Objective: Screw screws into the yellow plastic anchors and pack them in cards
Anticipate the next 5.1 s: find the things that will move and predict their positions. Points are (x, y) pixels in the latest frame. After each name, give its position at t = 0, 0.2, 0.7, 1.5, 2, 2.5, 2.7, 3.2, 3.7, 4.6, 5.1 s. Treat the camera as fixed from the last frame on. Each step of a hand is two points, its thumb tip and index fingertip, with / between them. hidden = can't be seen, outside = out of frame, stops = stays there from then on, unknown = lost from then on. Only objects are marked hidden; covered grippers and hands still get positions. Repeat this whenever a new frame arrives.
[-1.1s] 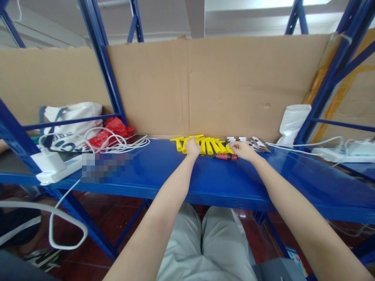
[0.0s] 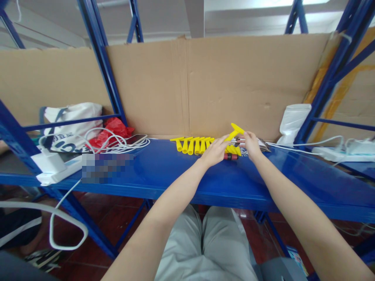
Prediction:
yellow T-shaped plastic scraper handle: (232, 136) (233, 137) (231, 140) (215, 146) stops
small yellow plastic clamp plate: hidden hidden hidden (224, 142) (222, 145) (225, 148) (237, 149) stops
left hand: (223, 147)/(233, 142) (225, 148)/(235, 142) (223, 150)/(231, 141) (216, 147)/(218, 138) (216, 148)/(217, 139) (216, 150)/(216, 141) stops
right hand: (243, 132)/(242, 131) (246, 133)/(246, 131) (244, 135)/(243, 132) (229, 143)/(227, 141) (228, 148)/(225, 144) (230, 148)/(225, 145) (243, 141)/(238, 139) (253, 148)/(253, 149) (248, 151)/(253, 144) (249, 149)/(252, 140) (248, 151)/(253, 150)

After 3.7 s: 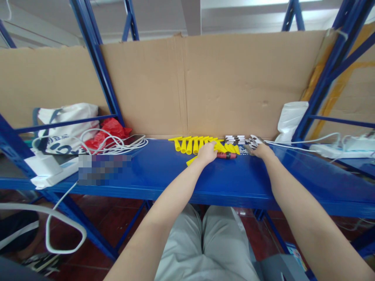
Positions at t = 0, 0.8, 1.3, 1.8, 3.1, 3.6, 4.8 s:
thin metal scraper blade: (250, 150) (250, 150) (250, 150) (249, 146) (222, 143) (222, 144) (225, 148)
left hand: (215, 150)/(216, 144) (216, 150)/(216, 143) (216, 150)/(216, 143) (216, 150)/(217, 143) (217, 149)/(220, 143) (217, 149)/(222, 142) (219, 151)/(224, 144)
right hand: (246, 149)/(252, 142) (247, 148)/(251, 139) (247, 150)/(252, 148) (245, 145)/(250, 142) (224, 142)/(228, 147) (223, 144)/(226, 148) (225, 149)/(228, 147)

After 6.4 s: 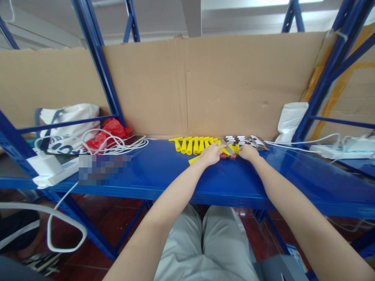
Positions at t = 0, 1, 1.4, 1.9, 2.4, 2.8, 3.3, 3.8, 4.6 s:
small yellow plastic clamp plate: (237, 148) (238, 144) (233, 141) (229, 148) (227, 150) (227, 150) (224, 145) (226, 145) (227, 148)
right hand: (240, 151)/(239, 151) (239, 140)/(237, 140) (231, 138)/(232, 139) (223, 143)/(225, 145) (222, 144)/(226, 147) (222, 146)/(228, 145) (224, 144)/(224, 145) (230, 142)/(229, 146) (244, 154)/(241, 154)

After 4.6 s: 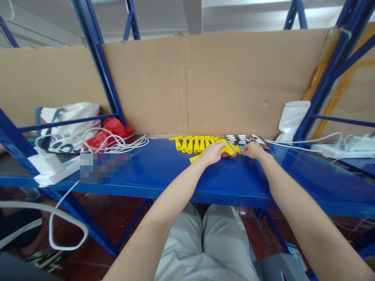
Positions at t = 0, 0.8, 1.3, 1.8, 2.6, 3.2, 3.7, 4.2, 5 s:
yellow T-shaped plastic scraper handle: (220, 150) (221, 151) (221, 150) (221, 150) (221, 153) (221, 152) (221, 152) (218, 148) (208, 150)
small yellow plastic clamp plate: (228, 148) (229, 149) (229, 149) (229, 149) (231, 152) (231, 150) (229, 149) (225, 145) (212, 130)
left hand: (223, 151)/(226, 149) (223, 152)/(226, 149) (223, 152)/(227, 149) (222, 152)/(226, 149) (225, 154)/(228, 152) (224, 152)/(228, 149) (224, 152)/(226, 141) (218, 148)/(220, 138) (214, 139)/(213, 139)
right hand: (245, 153)/(242, 153) (242, 154)/(242, 154) (244, 152)/(243, 153) (241, 153)/(241, 153) (227, 144)/(228, 147) (228, 144)/(228, 144) (227, 144)/(226, 145) (248, 148)/(246, 150) (246, 153)/(246, 154)

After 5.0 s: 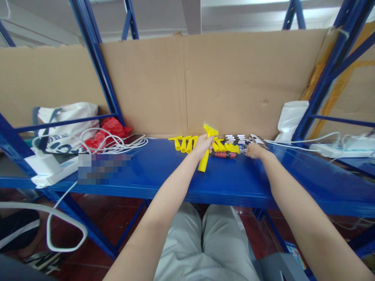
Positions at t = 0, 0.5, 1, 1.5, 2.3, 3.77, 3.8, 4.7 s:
yellow T-shaped plastic scraper handle: (207, 150) (209, 158) (209, 158) (209, 157) (209, 157) (206, 156) stops
small yellow plastic clamp plate: (211, 130) (217, 140) (218, 141) (217, 139) (219, 139) (210, 139) stops
red and black screwdriver: (224, 155) (224, 155) (224, 155) (224, 155) (224, 155) (227, 142) (228, 141) (240, 134)
left hand: (213, 139)/(213, 139) (220, 149)/(220, 148) (221, 150)/(221, 149) (220, 147)/(220, 146) (222, 145)/(222, 143) (214, 145)/(213, 144) (214, 145)/(213, 144) (212, 147)/(211, 145)
right hand: (245, 153)/(245, 153) (225, 148)/(226, 148) (224, 147)/(226, 147) (224, 144)/(225, 142) (224, 143)/(225, 138) (232, 133)/(239, 138) (234, 131)/(240, 136) (253, 120)/(259, 126)

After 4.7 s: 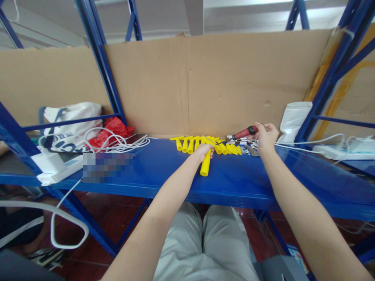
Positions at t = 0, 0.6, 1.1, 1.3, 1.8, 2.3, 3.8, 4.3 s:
right hand: (255, 120)/(262, 127) (252, 123)/(255, 125) (250, 121)/(252, 124) (253, 119)/(252, 125) (254, 118)/(255, 125) stops

